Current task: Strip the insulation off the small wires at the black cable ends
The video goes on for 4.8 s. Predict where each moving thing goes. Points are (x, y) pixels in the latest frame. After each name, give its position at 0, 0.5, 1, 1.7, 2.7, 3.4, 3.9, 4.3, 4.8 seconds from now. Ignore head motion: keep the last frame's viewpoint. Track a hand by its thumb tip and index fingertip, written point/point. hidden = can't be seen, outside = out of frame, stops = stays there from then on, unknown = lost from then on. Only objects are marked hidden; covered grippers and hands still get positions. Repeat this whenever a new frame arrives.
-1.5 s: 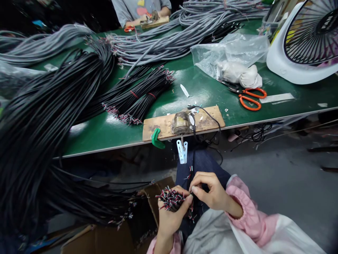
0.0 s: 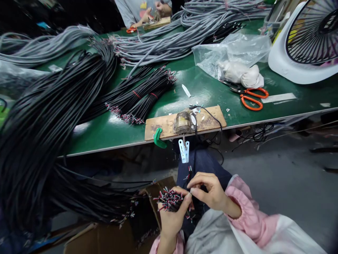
bundle of black cables with red and white wire ends: (171, 201) (174, 199) (173, 201) (177, 202) (171, 199) (175, 210) (173, 200) (175, 189) (171, 186)
left hand: (189, 191)/(186, 199) (192, 190)/(190, 199) (192, 194)/(188, 200) (194, 194)/(192, 201) (189, 191)/(184, 195) (195, 201)/(192, 206) (191, 193)/(188, 198) (190, 184)/(189, 187) (187, 181)/(183, 183)
right hand: (190, 188)/(188, 192) (190, 185)/(194, 193) (191, 191)/(188, 196) (189, 187)/(194, 196) (189, 186)/(189, 192) (193, 187)/(190, 192) (189, 188)/(188, 189) (193, 176)/(191, 182) (192, 181)/(190, 180)

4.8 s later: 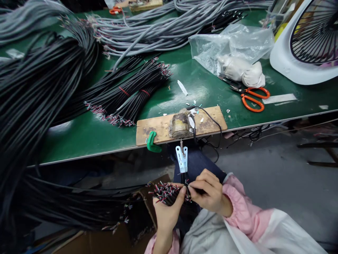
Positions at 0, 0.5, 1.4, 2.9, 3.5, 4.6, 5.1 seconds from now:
bundle of black cables with red and white wire ends: (167, 194) (168, 193) (154, 199) (168, 196) (171, 200) (172, 198) (172, 196)
left hand: (185, 186)/(180, 188) (186, 188)/(183, 189) (183, 172)/(179, 182) (188, 186)/(185, 190) (188, 188)/(187, 192) (189, 187)/(189, 191) (188, 184)/(189, 191)
right hand: (191, 188)/(188, 188) (188, 182)/(186, 187) (182, 146)/(176, 163) (193, 214)/(183, 188) (186, 196)/(183, 188) (187, 191)/(183, 186) (193, 180)/(185, 184)

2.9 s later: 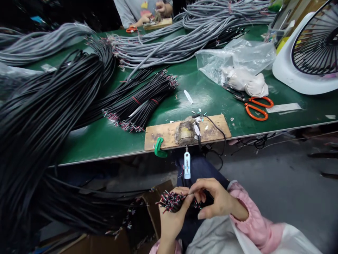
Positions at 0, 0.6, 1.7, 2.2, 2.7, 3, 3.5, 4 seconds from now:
bundle of black cables with red and white wire ends: (172, 202) (175, 206) (176, 204) (176, 202) (178, 202) (183, 210) (175, 211) (174, 215)
left hand: (192, 193)/(189, 197) (192, 195)/(191, 200) (193, 194)/(193, 199) (192, 191)/(192, 198) (194, 193)/(195, 197) (198, 201)/(199, 203) (192, 200)/(191, 202) (192, 204)/(191, 208)
right hand: (196, 223)/(186, 194) (190, 203)/(186, 195) (191, 198)/(187, 193) (197, 187)/(189, 190) (199, 183)/(190, 185) (195, 189)/(191, 193) (195, 197)/(197, 198) (199, 211)/(194, 199)

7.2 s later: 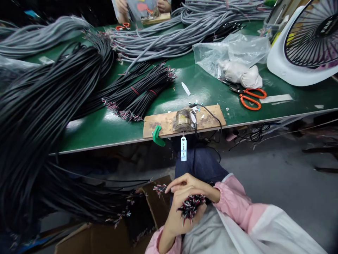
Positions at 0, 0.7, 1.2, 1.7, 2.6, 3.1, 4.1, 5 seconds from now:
bundle of black cables with red and white wire ends: (190, 205) (182, 200) (172, 194) stops
left hand: (201, 203)/(205, 200) (201, 200)/(199, 200) (188, 185)/(188, 189) (187, 181)/(186, 188) (187, 183)/(187, 191) (187, 184)/(184, 193) (188, 184)/(188, 192) (188, 185)/(185, 196)
right hand: (170, 190)/(165, 192) (180, 183)/(175, 183) (177, 183)/(172, 182) (185, 180)/(183, 182) (190, 177)/(188, 183) (187, 181)/(184, 183) (189, 181)/(188, 185) (185, 183)/(185, 185)

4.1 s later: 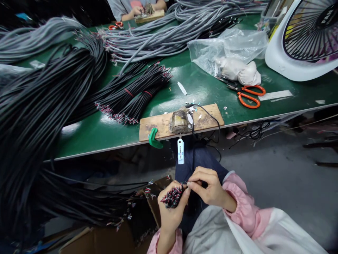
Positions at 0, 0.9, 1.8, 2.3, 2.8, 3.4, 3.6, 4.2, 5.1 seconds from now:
bundle of black cables with red and white wire ends: (173, 197) (173, 198) (165, 191) (163, 189) (164, 186) (167, 187) (166, 187) (156, 187) (160, 176)
left hand: (188, 186)/(187, 194) (188, 188)/(184, 198) (184, 182)/(184, 187) (183, 178)/(181, 187) (184, 178)/(181, 182) (185, 183)/(183, 190) (184, 183)/(182, 189) (181, 179)/(178, 184) (183, 169)/(181, 175)
right hand: (188, 183)/(187, 188) (184, 186)/(184, 187) (185, 182)/(184, 184) (188, 175)/(184, 174) (186, 174)/(185, 178) (186, 177)/(183, 184) (187, 178)/(184, 184) (187, 145)/(182, 156) (186, 138)/(174, 160)

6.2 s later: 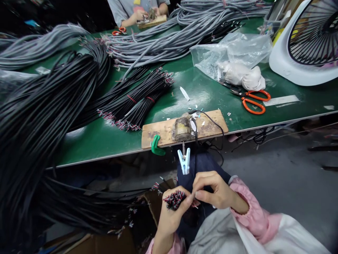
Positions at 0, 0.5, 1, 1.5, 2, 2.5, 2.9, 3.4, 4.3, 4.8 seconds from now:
bundle of black cables with red and white wire ends: (175, 200) (180, 201) (179, 201) (177, 201) (174, 199) (169, 196) (169, 200) (170, 204) (168, 189) (157, 190)
left hand: (192, 194)/(193, 204) (197, 193)/(195, 202) (195, 194)/(191, 204) (194, 193)/(192, 204) (190, 190)/(190, 194) (185, 188)/(183, 191) (187, 190)/(184, 194) (188, 194)/(183, 199) (189, 184)/(187, 187) (183, 179)/(179, 184)
right hand: (194, 195)/(191, 199) (187, 193)/(186, 192) (187, 191)/(187, 192) (187, 188)/(189, 189) (189, 184)/(191, 191) (189, 192)/(187, 194) (191, 188)/(185, 188) (186, 197)/(182, 189) (187, 177)/(187, 179) (187, 150)/(177, 165)

